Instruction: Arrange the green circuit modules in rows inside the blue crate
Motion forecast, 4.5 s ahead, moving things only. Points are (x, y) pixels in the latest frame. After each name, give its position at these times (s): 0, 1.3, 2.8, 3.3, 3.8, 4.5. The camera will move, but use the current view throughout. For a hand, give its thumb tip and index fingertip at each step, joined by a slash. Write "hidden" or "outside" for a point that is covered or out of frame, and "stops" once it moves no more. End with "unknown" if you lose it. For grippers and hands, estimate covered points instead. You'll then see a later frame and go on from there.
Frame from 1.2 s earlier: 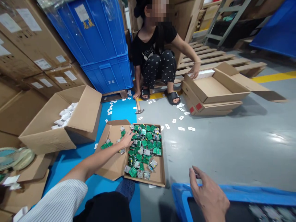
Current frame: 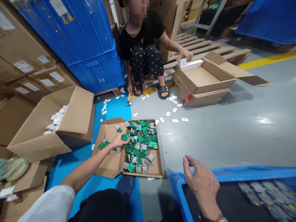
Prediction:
bunch of green circuit modules: (125, 137) outside (230, 214) stops
green circuit module with grey back: hidden hidden outside outside (274, 215) (274, 215)
green circuit module with grey back: hidden hidden (247, 207) (247, 207) (247, 207) outside
left hand: (130, 142)/(128, 135) outside outside/(214, 221) outside/(213, 221) outside/(209, 219) (211, 221)/(210, 219)
right hand: (186, 159)/(186, 155) outside outside/(269, 221) (269, 221)/(270, 214) (247, 208)/(251, 207) outside

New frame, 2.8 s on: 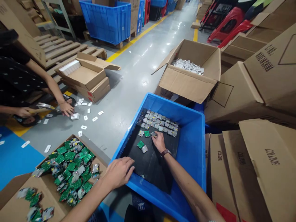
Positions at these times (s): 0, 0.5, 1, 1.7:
green circuit module with grey back: (154, 134) (152, 130) (150, 128) (150, 128)
green circuit module with grey back: (147, 134) (147, 134) (147, 133) (156, 135)
right hand: (152, 135)/(153, 131) (152, 132)/(151, 128) (145, 135)/(147, 132) (152, 135)/(155, 132)

